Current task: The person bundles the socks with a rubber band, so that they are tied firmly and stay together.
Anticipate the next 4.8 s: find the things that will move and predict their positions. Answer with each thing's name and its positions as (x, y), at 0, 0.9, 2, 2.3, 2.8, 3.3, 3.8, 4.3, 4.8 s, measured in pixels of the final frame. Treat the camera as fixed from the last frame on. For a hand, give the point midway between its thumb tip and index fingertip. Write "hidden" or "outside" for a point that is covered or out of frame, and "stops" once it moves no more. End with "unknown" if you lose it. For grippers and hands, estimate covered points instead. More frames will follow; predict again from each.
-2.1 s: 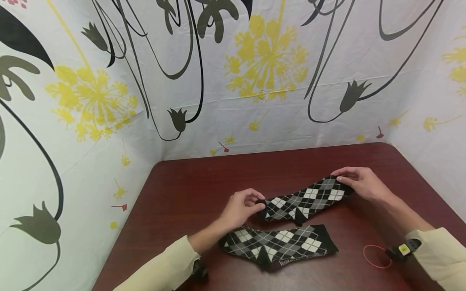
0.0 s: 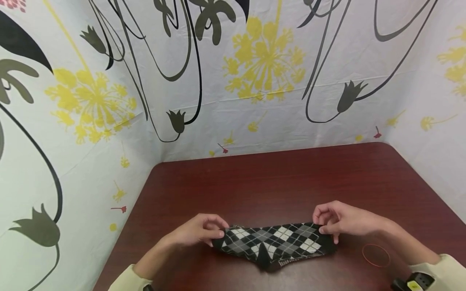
black argyle sock: (275, 241) (272, 241) (275, 243) (275, 245) (285, 246) stops
left hand: (231, 233) (229, 232) (226, 233) (224, 233) (224, 214) (247, 192) (288, 210) (309, 237) (313, 247)
right hand: (322, 227) (324, 228) (323, 229) (323, 228) (323, 217) (343, 207) (367, 226) (372, 241) (369, 247)

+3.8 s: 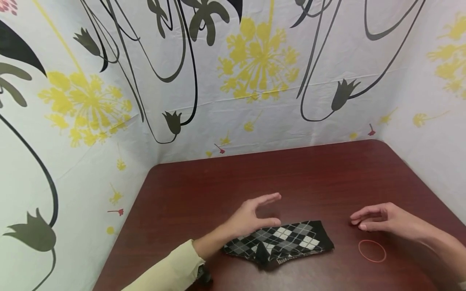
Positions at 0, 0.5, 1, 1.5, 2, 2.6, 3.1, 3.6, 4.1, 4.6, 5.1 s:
black argyle sock: (277, 242) (277, 242) (277, 242) (299, 243) (300, 245) (296, 241) (291, 234) (289, 231) (287, 228) stops
black argyle sock: (281, 259) (281, 259) hidden hidden hidden hidden (302, 242) (302, 239) (300, 235) (298, 235) (280, 252)
red rubber band: (372, 251) (372, 251) (372, 251) (372, 252) (372, 252) (372, 250) (362, 242) (349, 234) (346, 238) (332, 243) (331, 242)
left hand: (285, 208) (305, 234) (310, 244) (310, 246) (310, 247) (307, 244) (304, 238) (302, 235) (301, 233) (301, 231) (304, 234)
right hand: (362, 222) (367, 236) (365, 242) (366, 244) (365, 242) (366, 238) (361, 229) (353, 223) (342, 232) (323, 232) (322, 231)

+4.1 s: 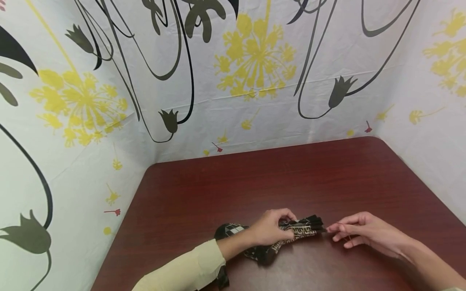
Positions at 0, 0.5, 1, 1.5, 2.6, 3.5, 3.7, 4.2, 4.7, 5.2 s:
black argyle sock: (299, 233) (296, 232) (279, 249) (277, 242) (278, 246) hidden hidden hidden hidden (279, 243)
red rubber band: (344, 234) (330, 240) (329, 239) (321, 227) (306, 213) (301, 217) (300, 217) (298, 218) stops
left hand: (299, 230) (299, 228) (303, 231) (299, 220) (303, 223) (298, 225) (295, 225) (296, 225) (294, 222) (295, 216)
right hand: (340, 229) (321, 230) (320, 228) (319, 220) (303, 206) (297, 216) (297, 216) (295, 218) (297, 216) (296, 214)

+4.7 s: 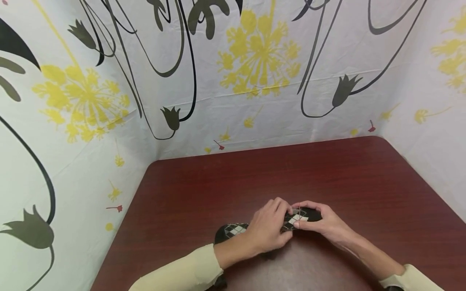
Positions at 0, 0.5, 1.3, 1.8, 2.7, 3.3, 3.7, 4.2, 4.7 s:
black argyle sock: (289, 222) (283, 222) (284, 219) (277, 232) (283, 221) (280, 225) (277, 225) stops
black argyle sock: hidden (280, 242) (281, 242) (279, 239) (280, 242) (282, 234) (280, 231) stops
left hand: (296, 222) (297, 216) (299, 217) (299, 219) (300, 220) (296, 212) (294, 207) stops
right hand: (298, 216) (298, 213) (301, 215) (303, 220) (304, 221) (302, 221) (304, 224) (301, 233) (291, 240)

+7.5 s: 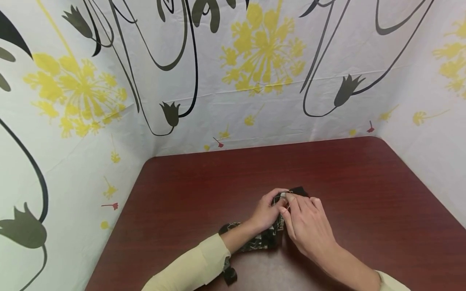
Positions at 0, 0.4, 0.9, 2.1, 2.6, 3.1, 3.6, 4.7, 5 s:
black argyle sock: (280, 226) (281, 224) (286, 234) (285, 226) (284, 225) (283, 224) (281, 224) (285, 233) (285, 233)
red rubber band: (285, 203) (289, 203) (298, 207) (300, 204) (299, 200) (298, 197) (301, 201) (309, 200) (306, 205)
left hand: (293, 194) (293, 195) (304, 208) (297, 198) (299, 194) (293, 191) (293, 190) (306, 203) (307, 205)
right hand: (289, 201) (294, 204) (302, 202) (308, 199) (306, 195) (309, 192) (307, 191) (303, 199) (301, 201)

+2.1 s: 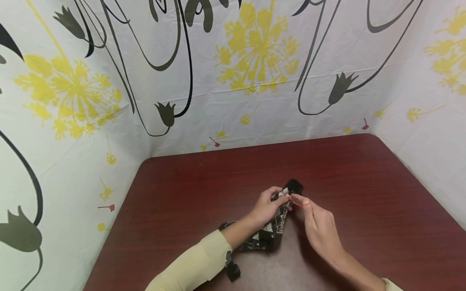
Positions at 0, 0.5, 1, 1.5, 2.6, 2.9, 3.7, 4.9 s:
red rubber band: (296, 201) (294, 198) (294, 195) (297, 198) (305, 198) (302, 203) (298, 208) (297, 205)
left hand: (293, 196) (294, 192) (289, 189) (289, 188) (302, 200) (303, 202) (300, 209) (299, 208)
right hand: (303, 197) (302, 193) (304, 190) (302, 189) (299, 197) (297, 199) (296, 207) (298, 198)

